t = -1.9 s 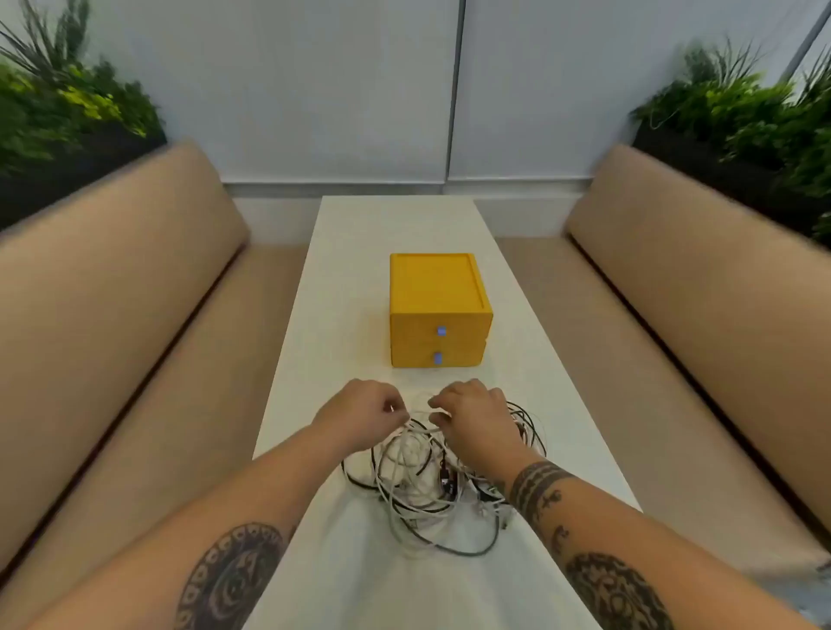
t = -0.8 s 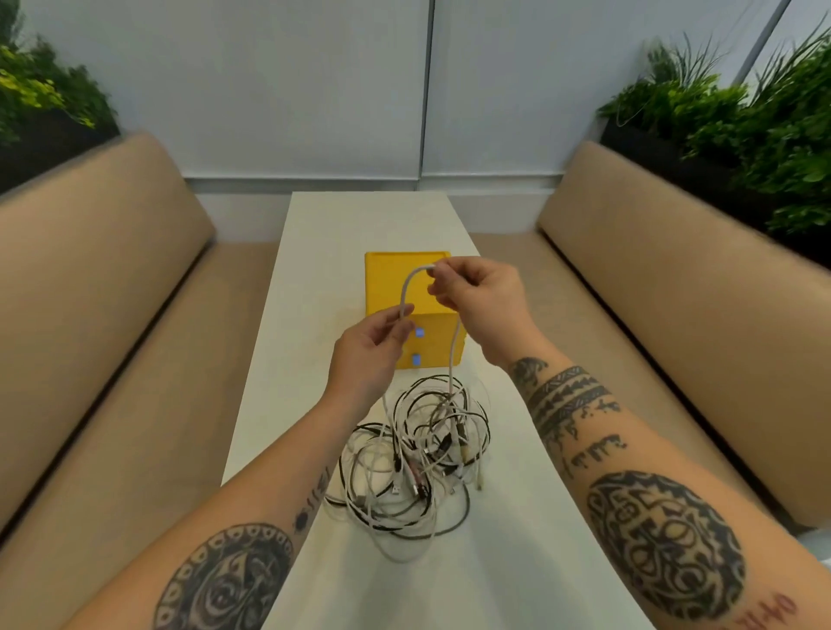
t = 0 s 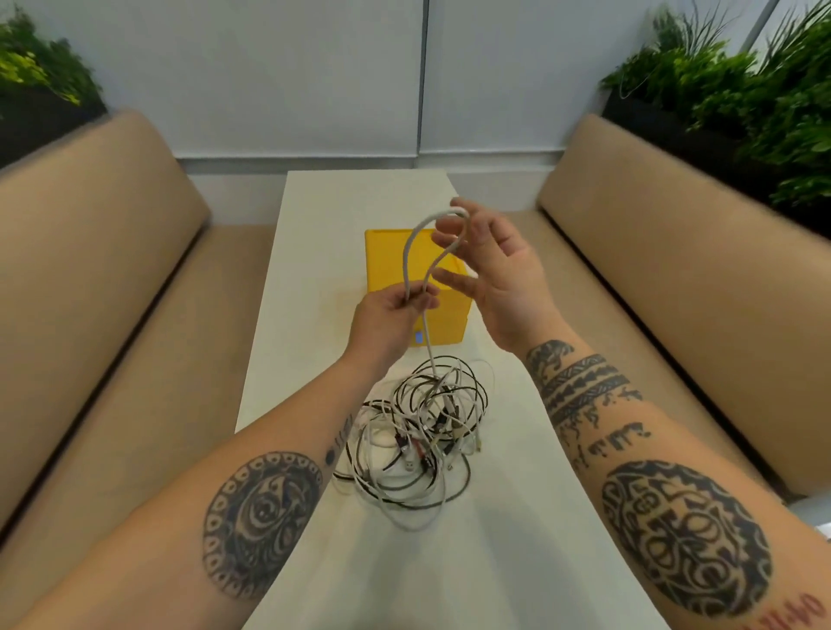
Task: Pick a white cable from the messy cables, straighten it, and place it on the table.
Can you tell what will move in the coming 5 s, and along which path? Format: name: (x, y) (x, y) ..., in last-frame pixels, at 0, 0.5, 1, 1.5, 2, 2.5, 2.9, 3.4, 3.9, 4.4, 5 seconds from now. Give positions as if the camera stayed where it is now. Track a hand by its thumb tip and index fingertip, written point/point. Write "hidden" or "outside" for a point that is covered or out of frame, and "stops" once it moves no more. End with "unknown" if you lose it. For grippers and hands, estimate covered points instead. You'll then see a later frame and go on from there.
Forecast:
white cable: (428, 218) (401, 210) (403, 238) (329, 219) (332, 294) (355, 314) (375, 331) (394, 295) (416, 280) (380, 240) (435, 295)
tangled bunch of black and white cables: (415, 438) (415, 438) (404, 409) (405, 406) (397, 409) (396, 419) (397, 423) (400, 429) (386, 418) stops
left hand: (424, 297)/(436, 293) (427, 267)/(429, 263) (425, 327)/(429, 323) (417, 316)/(426, 321) (389, 305)/(404, 317) (411, 301)/(421, 310) (384, 367)/(369, 367) (420, 365)/(421, 356) (423, 339)/(430, 331) (357, 245)/(380, 265) (422, 281)/(429, 306)
right hand: (472, 217)/(452, 214) (432, 336)/(426, 349) (428, 254)/(421, 271) (424, 286)/(433, 267) (430, 387)/(440, 377) (415, 351)/(418, 362) (420, 348)/(422, 358) (429, 319)/(431, 338) (433, 276)/(422, 289) (431, 236)/(415, 236) (439, 273)/(428, 292)

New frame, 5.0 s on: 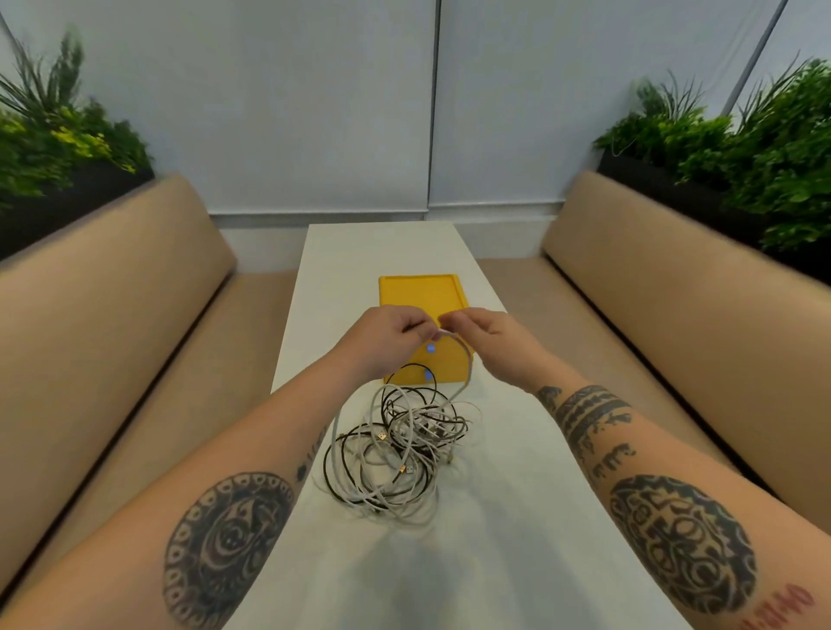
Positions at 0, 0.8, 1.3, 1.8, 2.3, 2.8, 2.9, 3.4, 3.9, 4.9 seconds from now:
white cable: (441, 333) (449, 322) (447, 258) (461, 308) (403, 340) (430, 350) (448, 369) (493, 458) (450, 545) (483, 575)
left hand: (430, 321)/(436, 342) (404, 304)/(414, 324) (379, 274)/(393, 297) (300, 323)/(310, 341) (364, 316)/(371, 328) (315, 329)/(317, 344) (309, 345)/(312, 360) (275, 442)/(282, 460) (227, 585)/(233, 592) (354, 608)/(363, 604)
right hand: (445, 313)/(435, 329) (504, 298)/(499, 298) (479, 247)/(471, 270) (555, 298)/(545, 309) (414, 345)/(413, 347) (461, 345)/(469, 373) (493, 367)/(501, 393) (616, 465)/(630, 489) (583, 528)/(571, 534) (564, 566)/(565, 561)

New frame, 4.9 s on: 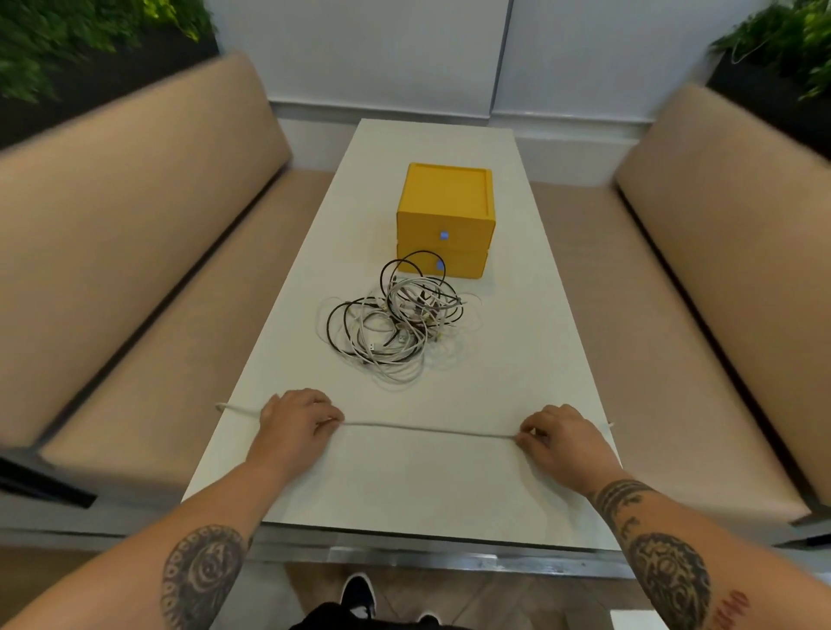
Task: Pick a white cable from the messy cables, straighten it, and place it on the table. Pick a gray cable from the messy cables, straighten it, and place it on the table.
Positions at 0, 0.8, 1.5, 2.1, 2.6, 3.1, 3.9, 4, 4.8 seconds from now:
white cable: (448, 431) (418, 428) stops
gray cable: hidden hidden hidden (422, 292) (426, 287) (432, 196) (392, 250) (396, 244) (432, 226)
tangled bunch of black and white cables: (395, 317) (395, 317) (396, 324) (397, 332) (400, 335) (394, 321) (387, 326) (385, 327) (392, 327)
left hand: (331, 426)/(339, 424) (354, 362)/(357, 368) (395, 270)/(380, 237) (388, 306)/(389, 324) (385, 308)/(394, 314) (402, 250)/(414, 244) (391, 240)/(402, 244) (386, 241)/(397, 242) (401, 246)/(402, 246)
right hand: (519, 434)/(523, 434) (488, 363)/(487, 376) (414, 282)/(414, 277) (394, 318)/(399, 329) (431, 291)/(432, 300) (429, 188)/(426, 196) (386, 286)/(380, 289) (391, 279)/(387, 285) (410, 274)/(408, 273)

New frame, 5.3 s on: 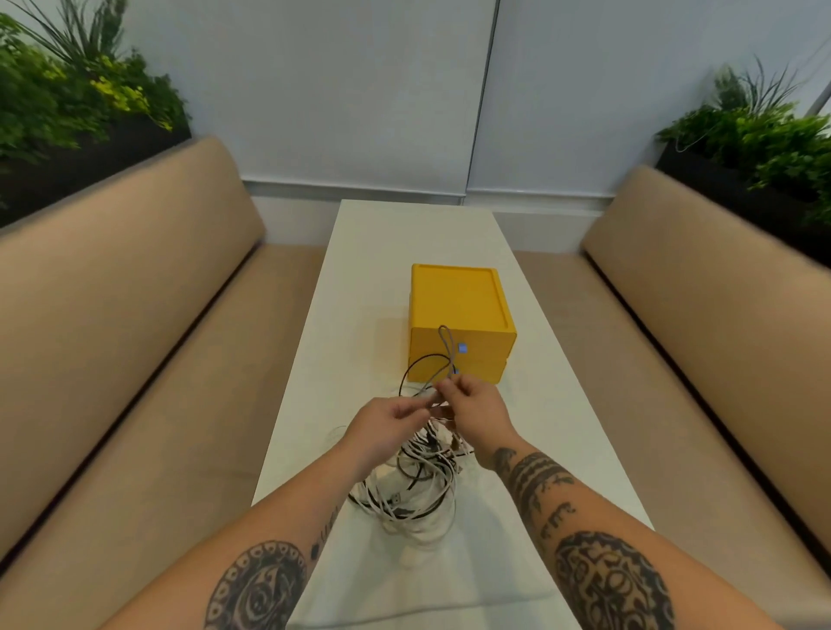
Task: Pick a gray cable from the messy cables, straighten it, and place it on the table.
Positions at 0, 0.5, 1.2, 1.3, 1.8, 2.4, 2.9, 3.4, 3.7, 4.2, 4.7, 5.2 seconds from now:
gray cable: (445, 338) (474, 333) (476, 315) (479, 314) (491, 322) (492, 384) (499, 360) (501, 340) (473, 314) (471, 337) (475, 328) (473, 321)
tangled bunch of black and white cables: (413, 470) (421, 466) (413, 471) (412, 470) (416, 468) (405, 459) (410, 451) (413, 456) (416, 462) (423, 450) (427, 458) (424, 463)
left hand: (426, 411)/(436, 397) (428, 400)/(432, 397) (427, 422)/(432, 406) (426, 421)/(431, 410) (434, 390)/(438, 388) (436, 427)/(436, 422) (461, 413)/(454, 409) (447, 390)/(449, 397) (458, 381)/(459, 389) (447, 421)/(442, 406) (442, 421)/(435, 400) (444, 377)/(447, 389)
right hand: (441, 382)/(434, 394) (480, 381)/(463, 387) (442, 392)/(436, 404) (446, 384)/(439, 397) (446, 404)/(440, 400) (442, 384)/(435, 394) (459, 363)/(457, 385) (464, 370)/(464, 365) (444, 421)/(438, 425) (453, 395)/(455, 414) (479, 371)/(467, 386) (487, 336)/(471, 346)

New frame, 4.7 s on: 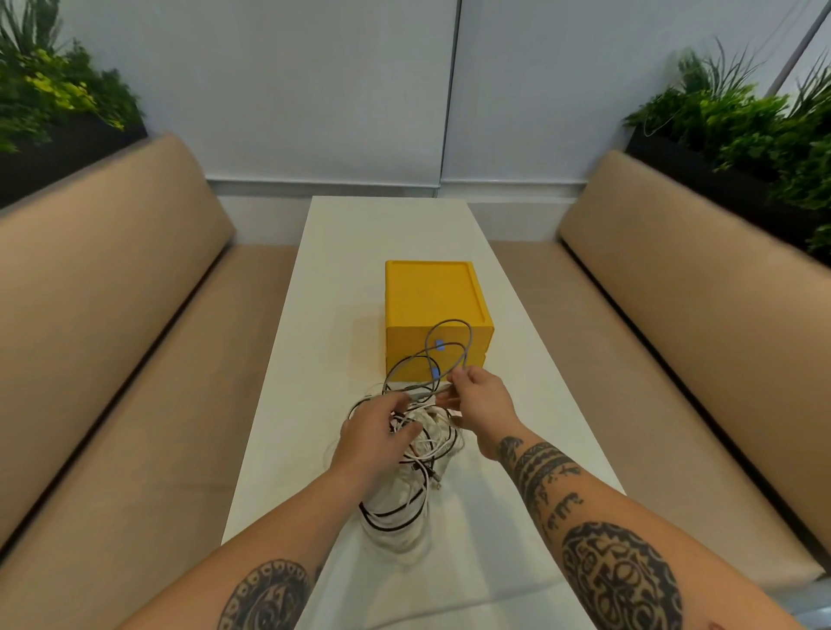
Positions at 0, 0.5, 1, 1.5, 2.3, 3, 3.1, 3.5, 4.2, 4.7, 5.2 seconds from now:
gray cable: (449, 325) (445, 319) (453, 302) (440, 285) (441, 278) (457, 280) (445, 285) (445, 298) (436, 292) (436, 277) (422, 297)
left hand: (420, 422)/(412, 401) (419, 378)/(423, 390) (433, 302)/(446, 313) (381, 267)/(393, 285) (417, 262)/(422, 301) (316, 277)/(315, 308) (317, 284)/(318, 318) (413, 276)/(417, 320) (352, 276)/(338, 309) (361, 281)/(371, 306) (361, 291)/(366, 323)
right hand: (456, 369)/(444, 385) (461, 333)/(445, 345) (452, 280)/(444, 295) (459, 284)/(453, 311) (448, 269)/(448, 284) (547, 270)/(549, 290) (542, 277)/(543, 298) (473, 290)/(474, 311) (533, 300)/(526, 321) (527, 341)/(518, 337) (509, 332)/(508, 324)

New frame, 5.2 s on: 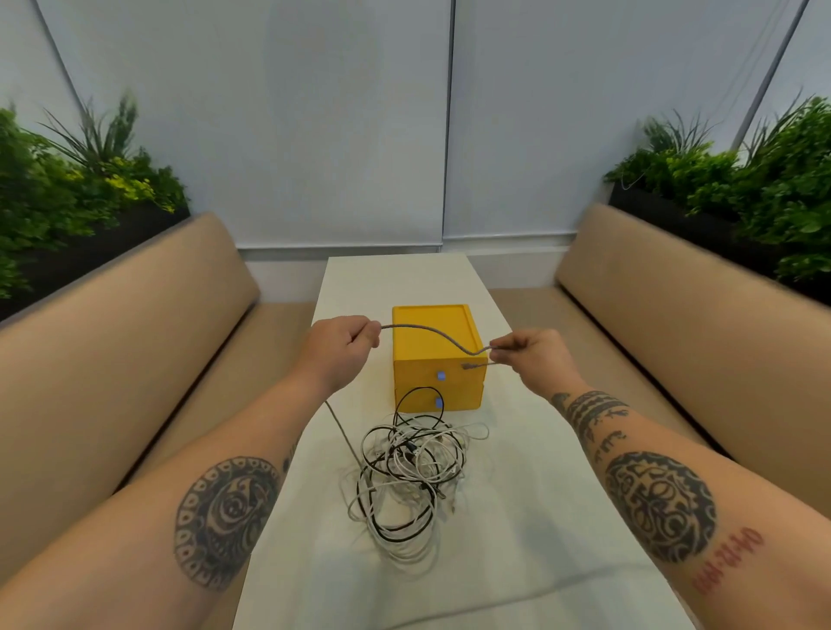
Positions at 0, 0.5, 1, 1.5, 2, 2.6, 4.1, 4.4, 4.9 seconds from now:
gray cable: (418, 327) (436, 368) (432, 389) (442, 469) (439, 543) (444, 585) (461, 602) (455, 603) (442, 607)
left hand: (370, 323)/(374, 349) (356, 353)/(356, 372) (326, 376)/(324, 390) (303, 456)/(304, 460) (280, 527)/(274, 557) (264, 608)/outside (386, 579)/(377, 580) (398, 529)/(387, 547) (396, 460)/(393, 458)
right hand: (491, 354)/(490, 347) (539, 381)/(529, 382) (563, 397)/(552, 404) (610, 471)/(592, 474) (613, 545)/(608, 555) (612, 557)/(602, 557) (533, 564)/(533, 571) (513, 546)/(515, 549) (491, 531)/(496, 534)

